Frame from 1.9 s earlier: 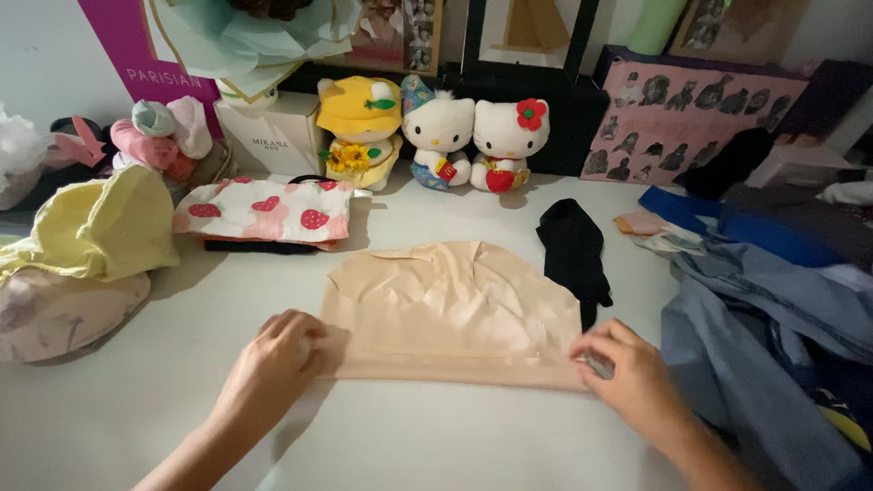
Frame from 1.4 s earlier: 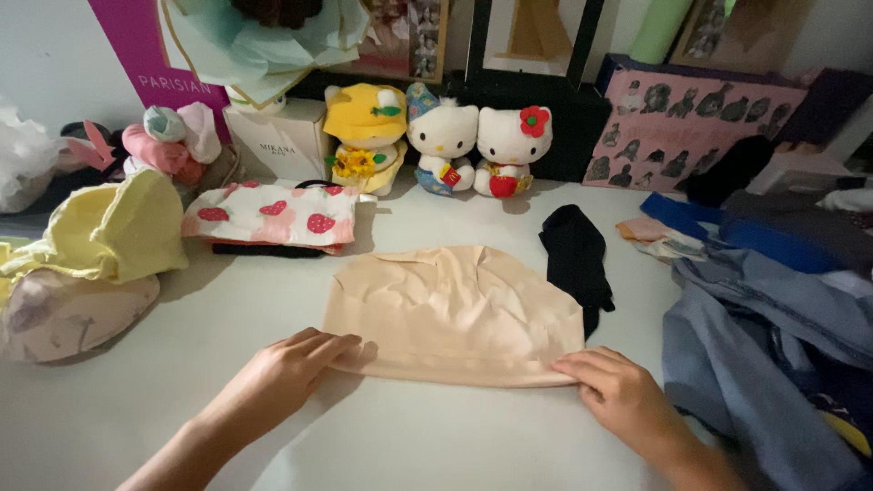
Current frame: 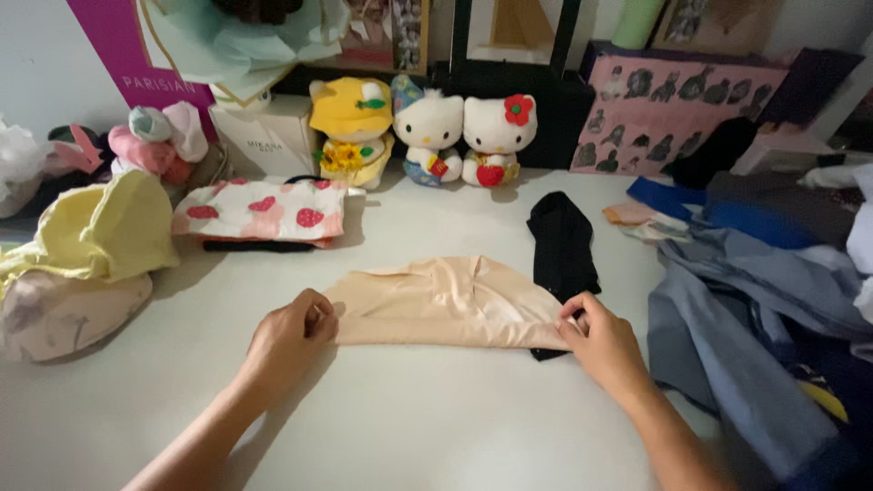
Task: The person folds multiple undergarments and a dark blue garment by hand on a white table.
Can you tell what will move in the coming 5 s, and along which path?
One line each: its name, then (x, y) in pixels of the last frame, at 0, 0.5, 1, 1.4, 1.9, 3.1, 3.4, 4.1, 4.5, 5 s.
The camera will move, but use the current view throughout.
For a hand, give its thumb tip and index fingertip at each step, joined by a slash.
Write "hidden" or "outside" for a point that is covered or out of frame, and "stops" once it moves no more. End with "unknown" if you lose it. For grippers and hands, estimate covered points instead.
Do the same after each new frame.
beige underwear: (447, 306) (451, 313) (449, 312) (443, 311) (441, 311) (449, 332) (450, 336) (422, 353) (428, 357) (436, 356)
left hand: (330, 324)/(323, 316) (327, 311)/(325, 308) (366, 346)/(367, 340) (369, 325)/(387, 299) (428, 320)/(427, 311) (366, 372)/(384, 354) (334, 364)/(345, 350) (285, 377)/(291, 361) (338, 369)/(358, 356) (450, 421)/(447, 350)
right hand: (559, 325)/(567, 318) (570, 329)/(568, 319) (529, 348)/(524, 328) (517, 322)/(506, 307) (505, 304)/(510, 279) (547, 374)/(534, 352) (562, 368)/(549, 349) (551, 395)/(541, 374) (550, 379)/(543, 383) (542, 397)/(564, 336)

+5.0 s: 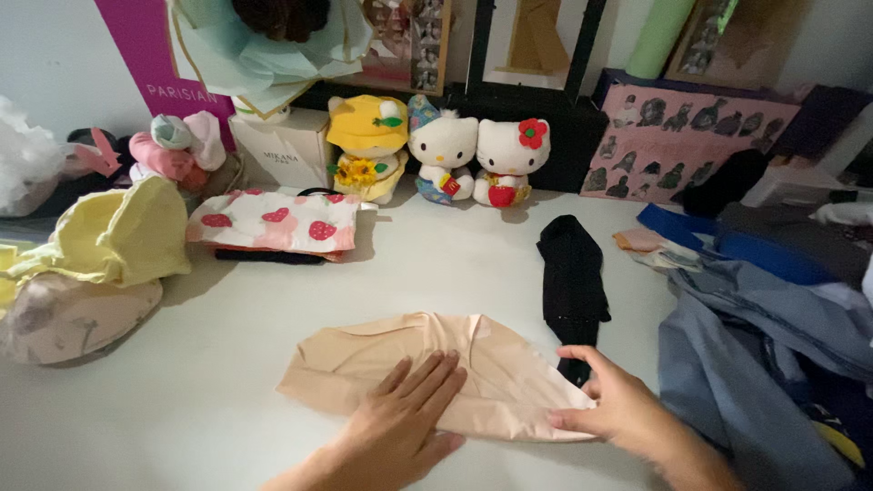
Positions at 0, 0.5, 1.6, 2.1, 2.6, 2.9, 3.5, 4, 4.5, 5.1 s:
beige underwear: (443, 375) (456, 336) (465, 319) (437, 306) (467, 320) (463, 309) (490, 345) (448, 312) (451, 349) (466, 337)
left hand: (457, 442)/(456, 370) (457, 330)/(470, 337) (452, 309)/(472, 303) (407, 274)/(423, 260) (461, 354)/(450, 292) (466, 353)/(448, 286) (477, 340)/(491, 319) (444, 333)/(454, 310) (422, 303)/(444, 324) (459, 331)/(464, 305)
right hand: (549, 421)/(571, 358) (520, 306)/(507, 292) (473, 337)/(485, 297) (467, 369)/(461, 365) (481, 327)/(484, 314) (468, 339)/(465, 313) (503, 316)/(503, 321) (452, 349)/(443, 307) (477, 316)/(471, 316) (472, 343)/(478, 348)

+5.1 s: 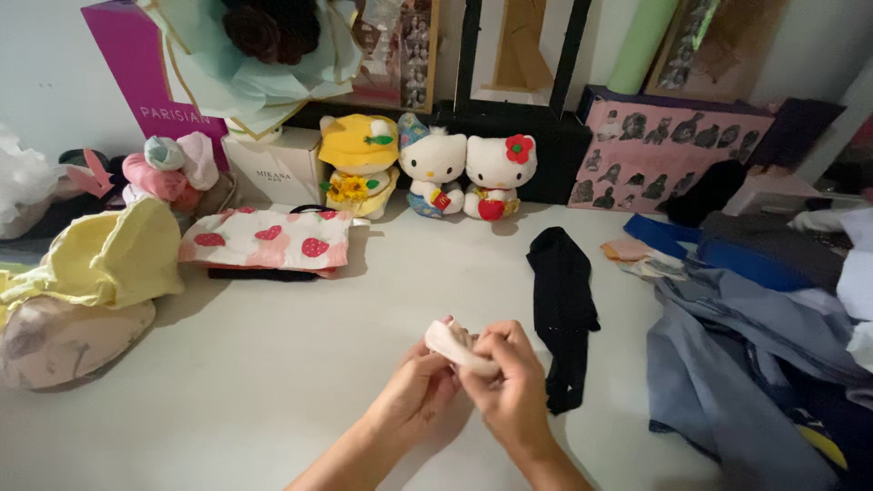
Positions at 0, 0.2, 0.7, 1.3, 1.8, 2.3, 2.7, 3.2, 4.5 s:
beige underwear: (460, 351) (446, 344) (451, 360) (448, 346) (464, 359) (466, 346) (449, 336) (450, 356) (472, 340)
left hand: (452, 344)/(457, 318) (439, 342)/(441, 323) (430, 342)/(446, 349) (444, 339)/(436, 322) (449, 328)/(444, 356) (452, 351)/(430, 348) (425, 320)/(414, 326) (419, 306)/(415, 326) (438, 322)/(452, 321)
right hand: (465, 356)/(471, 361) (453, 368)/(459, 357) (480, 345)/(485, 349) (461, 363)/(472, 359) (485, 347)/(481, 352) (499, 331)/(490, 338) (466, 352)/(466, 373) (475, 334)/(469, 362) (514, 321)/(497, 331)

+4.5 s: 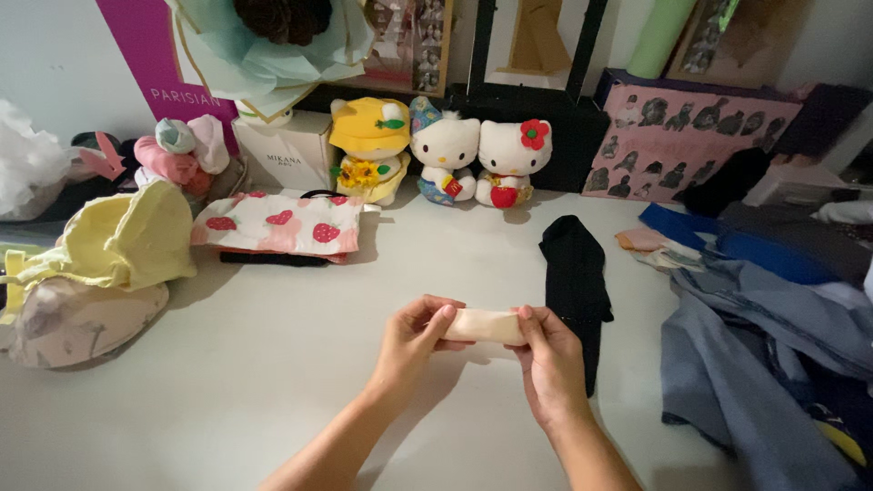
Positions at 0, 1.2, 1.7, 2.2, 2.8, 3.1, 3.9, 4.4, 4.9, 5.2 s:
beige underwear: (484, 326) (473, 337) (339, 222) (195, 176) (190, 183) stops
black bandeau bra: (576, 289) (576, 289) (576, 289) (576, 289) (576, 289) (569, 290) (516, 315) (496, 313) (481, 266) (483, 295)
left hand: (449, 307)/(463, 306) (461, 324)/(469, 320) (339, 223)/(343, 208) (197, 177)/(198, 160) (406, 239)/(408, 236) (481, 256)/(488, 253) (483, 266)/(479, 283) (437, 209)/(457, 235) (447, 169)/(417, 218) (463, 176)/(438, 220)
right hand: (527, 308)/(509, 317) (515, 319)/(491, 326) (392, 229)/(390, 212) (334, 238)/(327, 228) (484, 268)/(483, 261) (552, 308)/(571, 294) (572, 298)/(561, 292) (583, 250)/(513, 274) (586, 202)/(553, 230) (517, 265)/(510, 227)

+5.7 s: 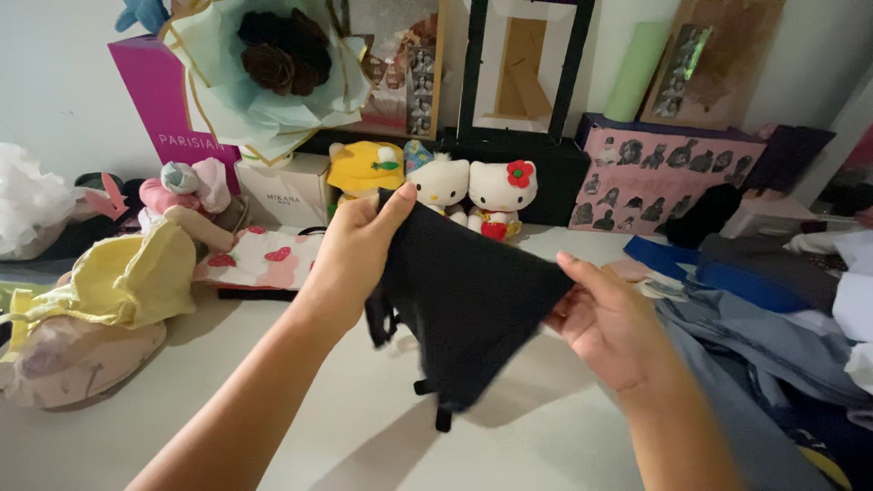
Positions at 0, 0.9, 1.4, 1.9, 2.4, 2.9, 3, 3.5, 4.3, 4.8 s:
black bandeau bra: (464, 297) (495, 264) (485, 275) (458, 335) (451, 374) (450, 352) (449, 351) (436, 359) (257, 213) (266, 253)
left hand: (410, 186)/(412, 231) (425, 167)/(448, 176) (436, 155)/(409, 196) (402, 378)/(402, 327) (371, 433)/(381, 423) (419, 348)/(399, 293) (416, 349)/(399, 296) (428, 370)/(409, 330) (249, 223)/(255, 189) (227, 269)/(235, 234)
right hand: (564, 255)/(556, 267) (607, 220)/(596, 197) (567, 183)/(572, 199) (534, 389)/(541, 380) (529, 432)/(521, 432) (485, 355)/(502, 316) (482, 362)/(505, 318) (453, 369)/(473, 307) (307, 231)/(298, 175) (309, 277)/(319, 239)

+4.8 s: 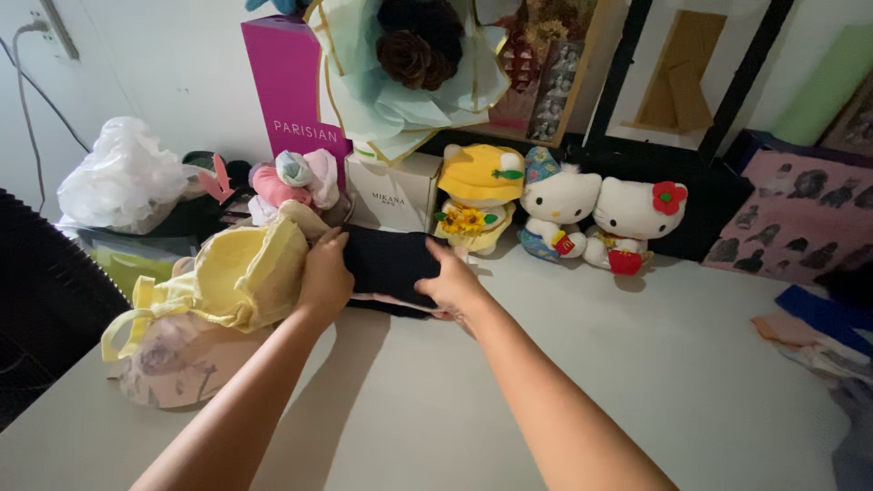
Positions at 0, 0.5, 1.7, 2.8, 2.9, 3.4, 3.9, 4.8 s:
black bandeau bra: (389, 265) (403, 285) stops
black panties: hidden hidden hidden hidden hidden outside (777, 439) (710, 417)
left hand: (338, 271)/(348, 235) (438, 272)/(429, 255) outside unknown
right hand: (421, 291)/(430, 248) (463, 283)/(460, 262) outside outside outside outside outside (664, 360)/(640, 326)

